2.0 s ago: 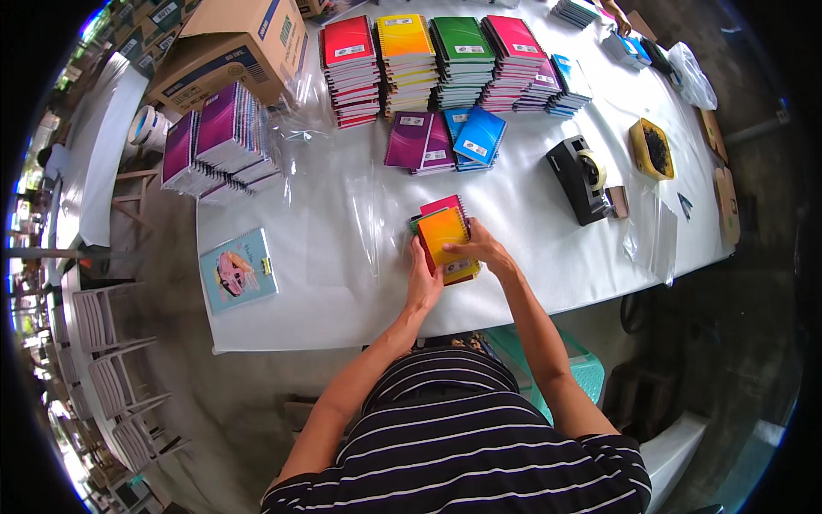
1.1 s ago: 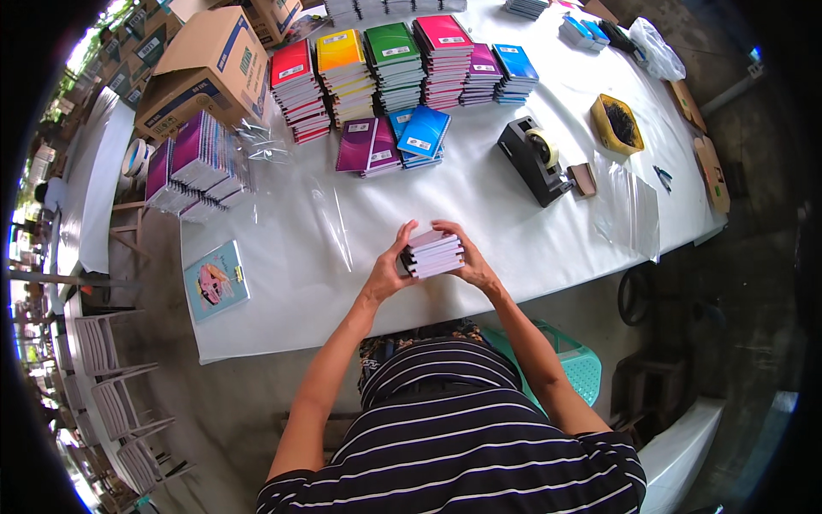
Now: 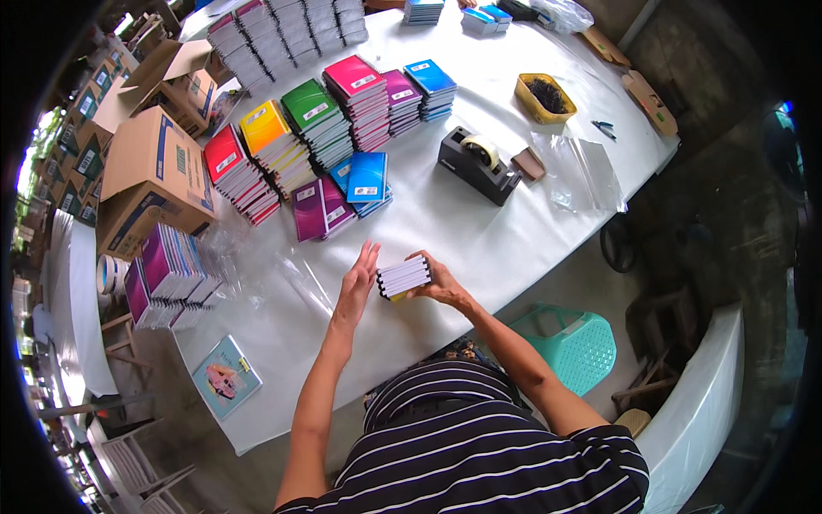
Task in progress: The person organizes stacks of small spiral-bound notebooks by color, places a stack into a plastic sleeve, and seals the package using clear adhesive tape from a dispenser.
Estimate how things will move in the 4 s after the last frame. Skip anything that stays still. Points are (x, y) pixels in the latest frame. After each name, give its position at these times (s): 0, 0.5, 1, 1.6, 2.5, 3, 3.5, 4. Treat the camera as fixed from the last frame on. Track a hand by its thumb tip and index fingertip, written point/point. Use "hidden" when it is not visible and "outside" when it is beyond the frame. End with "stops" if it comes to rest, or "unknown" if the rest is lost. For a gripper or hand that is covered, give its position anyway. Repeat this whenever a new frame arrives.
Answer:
stack of small spiral notebooks: (403, 278) (399, 294) (404, 283) (421, 276) (364, 260) (315, 276) (322, 269) (322, 256)
purple spiral notebook: (310, 209) (310, 209) (310, 209) (310, 209) (310, 209) (313, 207) (329, 204) (328, 210)
left hand: (361, 271)/(369, 242) (381, 287)/(386, 246) (385, 280)/(381, 238) (415, 293)/(400, 233) (351, 272)/(358, 256) (301, 294)/(305, 278) (308, 285)/(313, 270) (310, 270)/(315, 260)
right hand: (406, 300)/(408, 264) (405, 308)/(400, 270) (411, 299)/(400, 261) (425, 289)/(414, 255) (375, 223)/(381, 223) (318, 243)/(300, 229) (358, 218)/(346, 209) (354, 211)/(340, 183)

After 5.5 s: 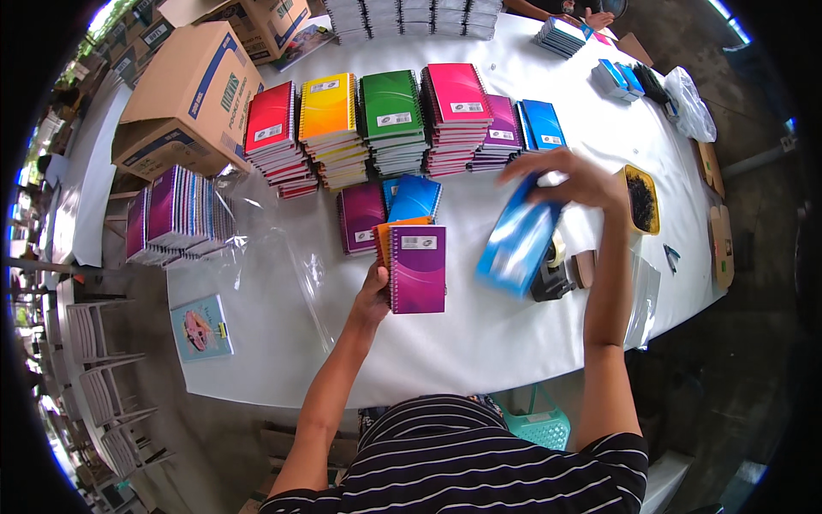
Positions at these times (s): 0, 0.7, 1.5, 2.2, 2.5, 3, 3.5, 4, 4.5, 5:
stack of small spiral notebooks: (406, 262) (427, 318) (427, 305) (432, 314) (452, 324) (456, 328) (408, 318) stops
blue spiral notebook: (520, 235) (429, 334) (431, 321) (435, 325) (461, 331) (461, 328) (408, 316) (414, 317) stops
clear plastic wrapping sheet: (293, 296) (293, 296) (293, 296) (288, 306) (361, 328) (373, 341) (405, 370) (405, 370) (405, 370) (434, 352)
left hand: (378, 267)/(410, 250) (416, 347)/(384, 279) (411, 326)/(391, 284) (327, 309)/(303, 287) (400, 346)/(391, 325) (378, 345)/(363, 319) (373, 349)/(359, 327) (391, 330)/(378, 312) stops
right hand: (523, 198)/(497, 177) (424, 348)/(434, 293) (424, 332)/(439, 282) (431, 333)/(444, 288) (463, 338)/(463, 298) (463, 329)/(461, 316) (408, 319)/(418, 300) (427, 314)/(437, 300) (462, 312)/(478, 299) (480, 323)/(495, 319)

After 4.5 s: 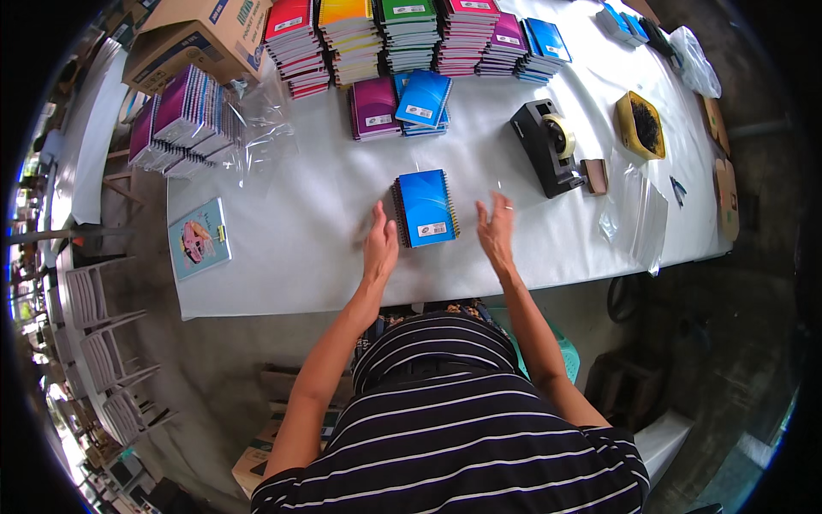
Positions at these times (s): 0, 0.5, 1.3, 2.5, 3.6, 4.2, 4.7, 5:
clear plastic wrapping sheet: (430, 218) (451, 208) (432, 211) (430, 203) (403, 183) (386, 168) (375, 179) (392, 179)
clear plastic wrapping sheet: (263, 135) (263, 135) (263, 135) (263, 135) (293, 165) (270, 89) (297, 163) (297, 163)
left hand: (395, 222)/(383, 202) (402, 220)/(386, 197) (423, 213)/(392, 198) (388, 271)/(363, 249) (318, 202)/(300, 173) (291, 95)/(267, 85) (316, 191)/(307, 172) (355, 176)/(345, 139)
right hand: (473, 208)/(489, 197) (491, 224)/(507, 222) (451, 258)/(442, 248) (430, 232)/(424, 228) (426, 236)/(432, 234) (434, 240)/(439, 239) (431, 237)/(436, 236) (427, 235)/(431, 232)

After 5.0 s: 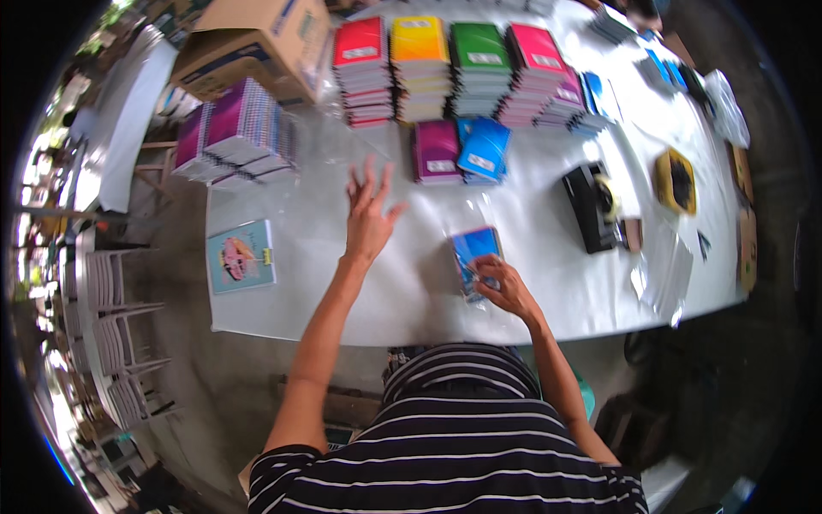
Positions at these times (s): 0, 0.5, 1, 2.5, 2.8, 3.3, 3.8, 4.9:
left hand: (412, 218)/(406, 181) (454, 277)/(493, 248) (458, 267)/(479, 258) (480, 262)/(500, 250) (479, 262)/(496, 243) (472, 254)/(489, 191) (464, 243)/(492, 182) (479, 251)/(493, 184)
right hand: (477, 285)/(481, 283) (470, 288)/(470, 283) (466, 290)/(465, 285) (520, 282)/(484, 274) (518, 283)/(483, 274) (575, 254)/(571, 244) (624, 238)/(615, 232) (481, 267)/(498, 246)

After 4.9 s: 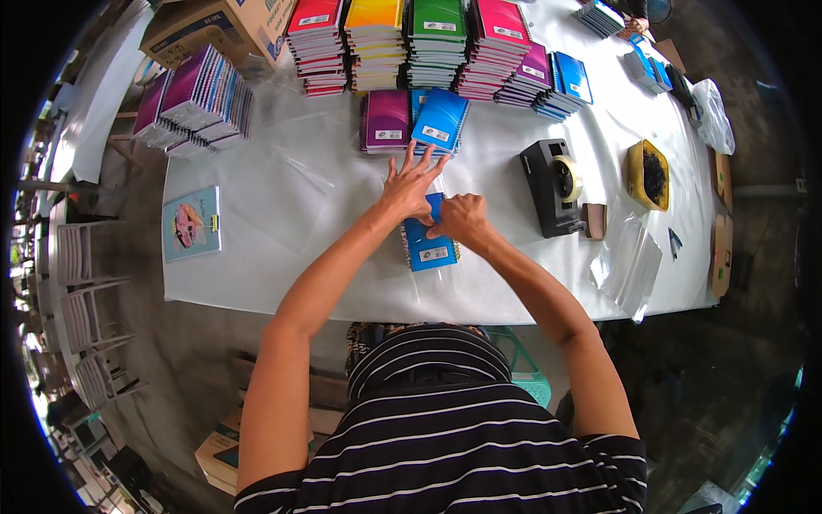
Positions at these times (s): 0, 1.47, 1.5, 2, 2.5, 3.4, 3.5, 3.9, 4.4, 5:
clear plastic wrapping sheet: (250, 167) (250, 167) (250, 167) (250, 167) (250, 167) (170, 250) (180, 241) (191, 161) (280, 71) (278, 93)
left hand: (426, 225)/(445, 156) (417, 265)/(424, 239) (418, 263)/(427, 236) (420, 259)/(420, 230) (424, 245)/(431, 227) (198, 249)/(164, 254) (200, 250)/(180, 247) (243, 151)/(231, 134) (304, 88)/(302, 73) (416, 274)/(423, 239)
right hand: (427, 241)/(447, 221) (451, 280)/(456, 236) (451, 280)/(456, 236) (441, 258)/(450, 233) (446, 244)/(450, 237) (462, 231)/(465, 224) (468, 234)/(471, 226) (466, 238)/(471, 233) (461, 247)/(468, 242) (454, 245)/(463, 233)

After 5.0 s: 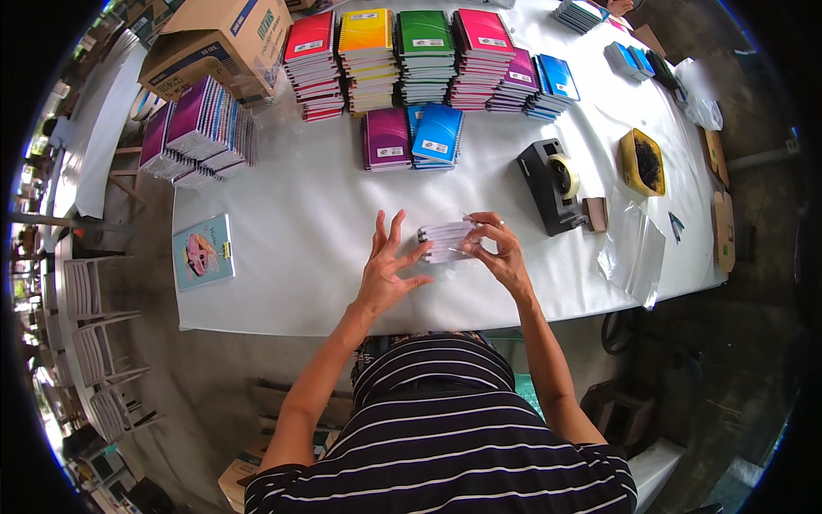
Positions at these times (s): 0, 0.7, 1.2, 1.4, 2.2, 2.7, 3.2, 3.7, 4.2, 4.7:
left hand: (429, 284)/(433, 249) (433, 257)/(435, 237) (436, 241)/(445, 220) (443, 225)/(443, 193) (422, 264)/(449, 232) (419, 264)/(449, 232) (425, 262)/(450, 232) (455, 249)/(459, 209) (464, 241)/(464, 176) (449, 246)/(404, 187)
right hand: (462, 252)/(469, 240) (452, 254)/(458, 242) (455, 239)/(461, 228) (458, 231)/(461, 212) (569, 204)/(571, 199) (584, 231)/(580, 232) (461, 253)/(460, 263) (447, 258)/(445, 276) (435, 272)/(406, 256) (476, 266)/(484, 218)

